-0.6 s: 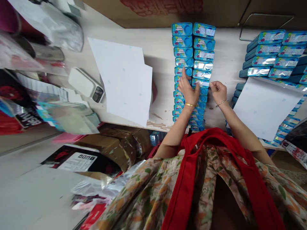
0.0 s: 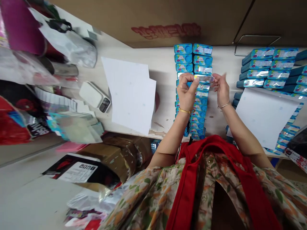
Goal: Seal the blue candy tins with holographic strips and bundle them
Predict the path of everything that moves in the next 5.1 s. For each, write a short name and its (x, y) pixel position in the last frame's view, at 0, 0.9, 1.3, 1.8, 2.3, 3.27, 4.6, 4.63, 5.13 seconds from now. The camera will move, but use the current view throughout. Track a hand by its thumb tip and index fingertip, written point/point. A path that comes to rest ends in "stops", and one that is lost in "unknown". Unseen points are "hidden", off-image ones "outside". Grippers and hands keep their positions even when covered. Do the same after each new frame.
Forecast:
white-backed sticker sheet, mostly used: (264, 117) (264, 117) (264, 117) (268, 124) (254, 124) (254, 123) (263, 118) stops
holographic strip: (203, 79) (204, 62) stops
holographic strip: hidden hidden hidden hidden hidden (261, 91) (203, 100) stops
holographic strip: hidden hidden hidden hidden hidden (256, 90) (192, 82) (193, 83) (187, 83)
left hand: (197, 78)/(194, 82) (200, 61)/(191, 56) (211, 58)/(201, 55) (253, 103)/(259, 95) (250, 96)/(251, 95) (247, 99)/(257, 92) (199, 97)/(191, 86) (199, 97)/(191, 85) (200, 97)/(188, 88)
right hand: (223, 75)/(211, 77) (212, 60)/(210, 63) (227, 61)/(222, 62) (262, 116)/(263, 109) (256, 93)/(252, 97) (261, 91)/(258, 95) (209, 99)/(208, 101) (209, 99)/(208, 100) (207, 96)/(210, 99)

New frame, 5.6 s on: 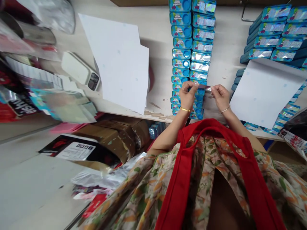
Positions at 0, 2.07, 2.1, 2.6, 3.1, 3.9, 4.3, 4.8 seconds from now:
white-backed sticker sheet, mostly used: (266, 93) (251, 98) (251, 99) (252, 105) (255, 106) (261, 96) stops
holographic strip: (204, 88) hidden hidden (199, 84) stops
holographic strip: hidden hidden hidden hidden (262, 75) (221, 91) (198, 105) (201, 93)
holographic strip: hidden hidden hidden (247, 78) (237, 72) (212, 57) (184, 89) (188, 74)
right hand: (211, 85)/(212, 93) (258, 73)/(253, 75) (256, 72)/(252, 74) (254, 67)/(251, 74) (256, 71)/(253, 76) (252, 87)/(242, 77) (214, 101)/(209, 102) (206, 92)/(208, 98)

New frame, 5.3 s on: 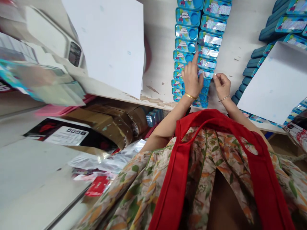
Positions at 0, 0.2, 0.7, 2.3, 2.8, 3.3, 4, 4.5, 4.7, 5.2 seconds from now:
white-backed sticker sheet, mostly used: (274, 82) (274, 82) (274, 82) (277, 91) (258, 80) (82, 60) (94, 83) (102, 86) stops
full holographic sticker sheet: (108, 42) (108, 42) (108, 42) (108, 42) (108, 42) (108, 42) (108, 42) (54, 28) (137, 41) (156, 36)
holographic strip: (198, 46) (192, 47) (206, 82) hidden hidden hidden hidden hidden hidden hidden
right hand: (213, 72)/(214, 79) (209, 72)/(210, 72) (224, 78)/(214, 80) (256, 83)/(261, 78) unknown

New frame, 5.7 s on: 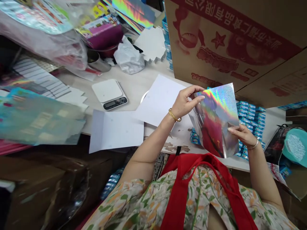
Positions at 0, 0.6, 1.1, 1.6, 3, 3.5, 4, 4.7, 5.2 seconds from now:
full holographic sticker sheet: (216, 120) (248, 142) (272, 121) (259, 137) (261, 143) (243, 134) (182, 128) (187, 126) (183, 125)
left hand: (206, 98)/(204, 92) (272, 137)/(262, 127) (242, 127)/(239, 118) (261, 139)/(254, 133) (269, 131)/(260, 129) (244, 112)/(232, 115) (163, 104)/(156, 107) (195, 108)/(189, 110) (196, 108)/(195, 105)
right hand: (229, 130)/(228, 131) (271, 139)/(296, 125) (286, 134)/(285, 122) unknown

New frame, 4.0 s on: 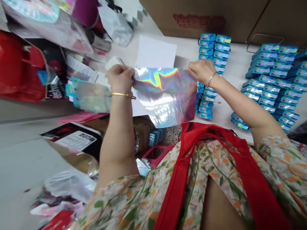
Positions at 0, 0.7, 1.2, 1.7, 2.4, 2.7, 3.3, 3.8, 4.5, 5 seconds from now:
full holographic sticker sheet: (166, 96) (179, 94) (176, 94) (174, 91) (174, 91) (174, 91) (174, 91) (174, 91) (177, 95) (176, 95)
holographic strip: hidden hidden (190, 71) (186, 88) (207, 108) (208, 107) (209, 106) (207, 105) stops
holographic strip: hidden hidden hidden hidden hidden hidden hidden hidden (187, 73) (186, 85)
left hand: (136, 68)/(128, 72) (187, 71)/(181, 75) (191, 71)/(191, 68) (187, 90)/(187, 91) (204, 102)/(202, 105) (205, 104)/(203, 105) (207, 103)/(204, 105) (207, 102)/(203, 102) (187, 70)/(186, 71) (189, 87)/(188, 89)
right hand: (184, 70)/(191, 72) (184, 65)/(194, 74) (186, 59)/(192, 72) (184, 59)/(192, 71) (213, 105)/(215, 109) (216, 106)/(213, 109) (214, 105)/(215, 110) (211, 105)/(213, 109) (188, 67)/(187, 69) (187, 68)/(187, 70)

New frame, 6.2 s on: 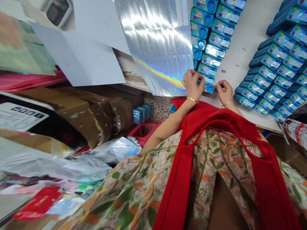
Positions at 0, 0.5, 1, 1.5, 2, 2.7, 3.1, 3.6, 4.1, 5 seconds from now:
full holographic sticker sheet: (159, 43) (159, 43) (163, 52) (162, 53) (159, 45) stops
holographic strip: hidden hidden (177, 9) (175, 15) (198, 78) (210, 89) (208, 87) hidden hidden hidden
left hand: (208, 77)/(202, 78) (200, 65)/(196, 63) (175, 4)/outside (178, 24)/(180, 30) (189, 70)/(184, 75) (206, 84)/(203, 85) (207, 85)/(197, 77) (206, 94)/(215, 70) (207, 93)/(214, 73) (210, 95)/(219, 76)
right hand: (215, 82)/(218, 86) (221, 72)/(221, 75) outside outside/(174, 0) unknown

